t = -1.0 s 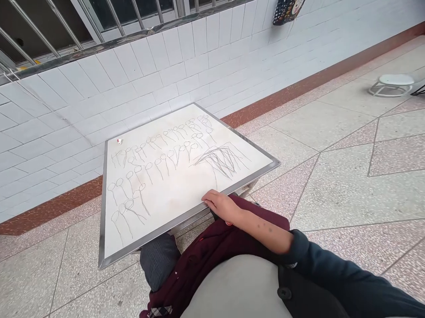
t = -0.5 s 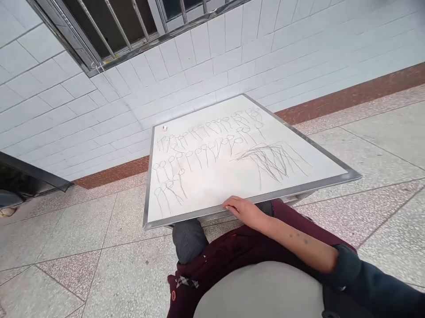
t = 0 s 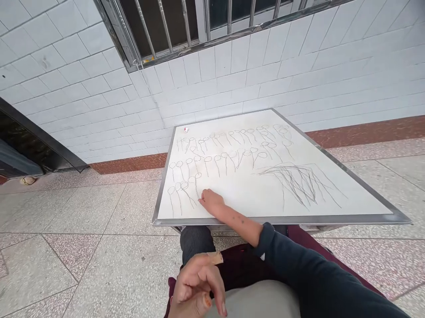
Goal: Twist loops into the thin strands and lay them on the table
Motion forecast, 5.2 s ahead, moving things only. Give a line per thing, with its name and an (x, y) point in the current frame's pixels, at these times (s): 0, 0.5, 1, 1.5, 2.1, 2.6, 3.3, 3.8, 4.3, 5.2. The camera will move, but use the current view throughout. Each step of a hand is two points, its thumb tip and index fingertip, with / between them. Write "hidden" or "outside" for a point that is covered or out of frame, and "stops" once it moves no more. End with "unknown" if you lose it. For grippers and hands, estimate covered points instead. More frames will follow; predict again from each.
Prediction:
thin looped wire strand: (195, 189) (196, 191) (195, 193) (201, 191) (206, 230) (226, 262) (251, 258) (253, 263) (253, 278) (266, 252)
left hand: (208, 292)/(219, 254) (221, 258)/(225, 242) (214, 247)/(216, 237) (206, 239)/(204, 229) (191, 221)/(184, 212) (208, 229)/(207, 221) (235, 246)/(229, 230) (234, 245)/(226, 228) (237, 245)/(226, 222) (240, 242)/(228, 212)
right hand: (200, 199)/(202, 199) (207, 201)/(207, 202) (207, 199)/(207, 199) (214, 202)/(211, 202) (220, 231)/(216, 232) (230, 237)/(226, 234) (237, 223)/(237, 225) (238, 225)/(238, 226) (239, 227)/(233, 228) (241, 234)/(240, 236)

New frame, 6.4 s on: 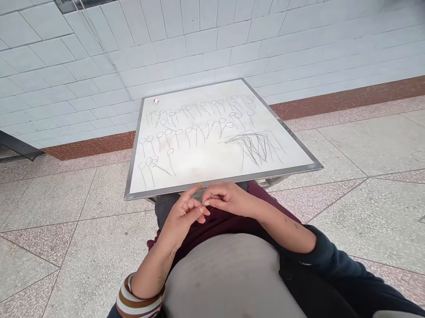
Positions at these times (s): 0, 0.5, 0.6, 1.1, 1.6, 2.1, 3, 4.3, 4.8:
thin looped wire strand: (205, 205) (205, 206) (205, 206) (204, 203) (204, 205) (207, 203) (209, 194) (217, 197) (225, 205)
left hand: (205, 204)/(201, 185) (203, 208)/(199, 186) (201, 210)/(198, 188) (194, 213)/(192, 191) (202, 205)/(197, 181) (202, 204)/(196, 179) (208, 194)/(203, 174) (211, 188)/(199, 169) (212, 190)/(200, 170)
right hand: (206, 202)/(206, 206) (208, 203)/(207, 205) (207, 202)/(207, 204) (208, 199)/(209, 202) (206, 203)/(204, 205) (211, 198)/(207, 201) (213, 192)/(210, 195) (212, 191)/(215, 197) (213, 194)/(216, 201)

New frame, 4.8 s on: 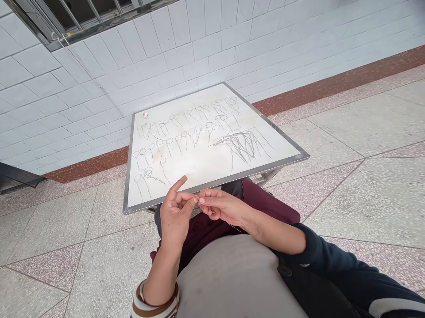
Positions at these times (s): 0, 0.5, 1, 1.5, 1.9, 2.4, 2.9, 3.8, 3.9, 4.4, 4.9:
thin looped wire strand: (211, 208) (201, 205) (198, 204) (193, 209) (191, 206) (181, 205) (185, 206) (228, 170) (228, 163) (233, 152) hidden
left hand: (198, 195)/(186, 178) (191, 196)/(179, 180) (191, 196)/(178, 180) (174, 196)/(162, 182) (159, 198)/(145, 185) (174, 199)/(162, 184) (173, 200)/(162, 187) (188, 211)/(185, 203) (187, 212)/(185, 206) (184, 213)/(182, 208) (183, 212)/(181, 208)
right hand: (198, 199)/(204, 205) (199, 203)/(202, 208) (198, 204)/(200, 208) (200, 210)/(204, 215) (215, 206)/(221, 212) (186, 208)/(181, 210) (190, 210)/(190, 215) (224, 159)/(221, 162) (225, 156)/(222, 159) (230, 152)/(230, 151) (232, 146)/(231, 144)

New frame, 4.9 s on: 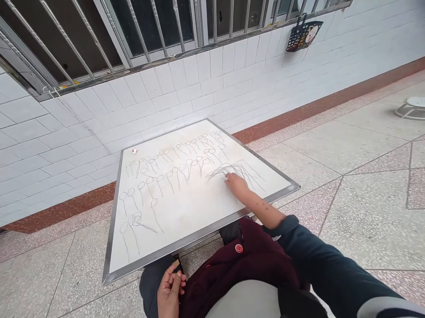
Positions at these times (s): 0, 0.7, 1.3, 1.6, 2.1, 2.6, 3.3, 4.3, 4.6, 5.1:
thin looped wire strand: (154, 212) (157, 215) (181, 218) (174, 260) (196, 296) (206, 306) (186, 293) (182, 303) outside (182, 301)
left hand: (181, 271)/(178, 263) (181, 272)/(182, 265) (182, 273)/(182, 265) (154, 261)/(149, 248) (159, 271)/(160, 256) (168, 285)/(167, 262) (173, 296)/(164, 262) (181, 304)/(177, 266) outside/(178, 284) (164, 302)/(162, 264)
right hand: (226, 181)/(225, 178) (163, 223)/(165, 222) (194, 225)/(192, 226) (187, 257)/(190, 259) (192, 286)/(191, 282) (188, 278)/(191, 281) (192, 271)/(190, 273) (198, 275)/(190, 284) (199, 280)/(192, 292) (200, 267)/(193, 274)

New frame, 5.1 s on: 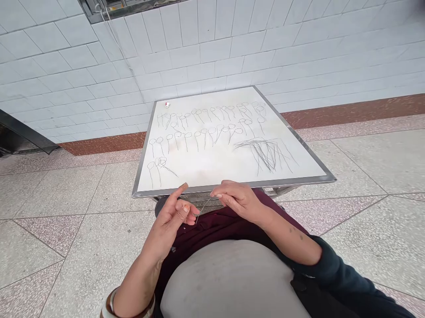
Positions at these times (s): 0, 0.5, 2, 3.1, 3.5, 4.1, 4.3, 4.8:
thin looped wire strand: (205, 205) (207, 219) (208, 208) (208, 201) stops
left hand: (187, 205)/(186, 187) (207, 219)/(205, 196) (200, 209)/(203, 186) (200, 202)/(200, 178) (201, 202)/(203, 181) (203, 201)/(202, 182) (201, 198)/(198, 180) (202, 198)/(199, 179)
right hand: (219, 195)/(210, 199) (217, 211)/(211, 220) (215, 202)/(210, 208) (213, 201)/(211, 205) (213, 201)/(212, 206) (212, 200)/(211, 204) stops

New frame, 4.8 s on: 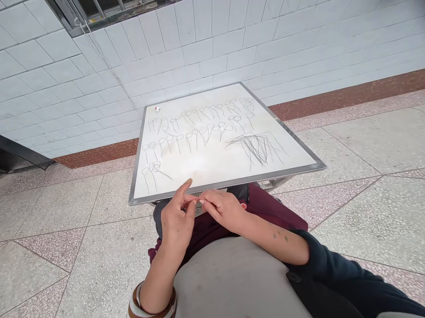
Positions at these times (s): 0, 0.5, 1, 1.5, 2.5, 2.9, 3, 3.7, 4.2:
thin looped wire strand: (200, 201) (213, 215) (214, 216) (209, 210) (208, 211) (204, 208) (204, 208) (197, 207) (197, 209)
left hand: (194, 200)/(190, 182) (194, 197)/(188, 179) (192, 196)/(188, 180) (189, 195)/(183, 177) (189, 196)/(186, 180) (192, 198)/(188, 179) (193, 198)/(189, 180) (187, 197)/(185, 185) (176, 196)/(174, 185)
right hand: (204, 202)/(202, 207) (201, 200)/(197, 209) (199, 203)/(192, 208) (199, 204)/(191, 210) (200, 205)/(194, 211) (201, 204)/(198, 211) (201, 205)/(198, 211) (197, 208)/(198, 214) (202, 211)/(206, 219)

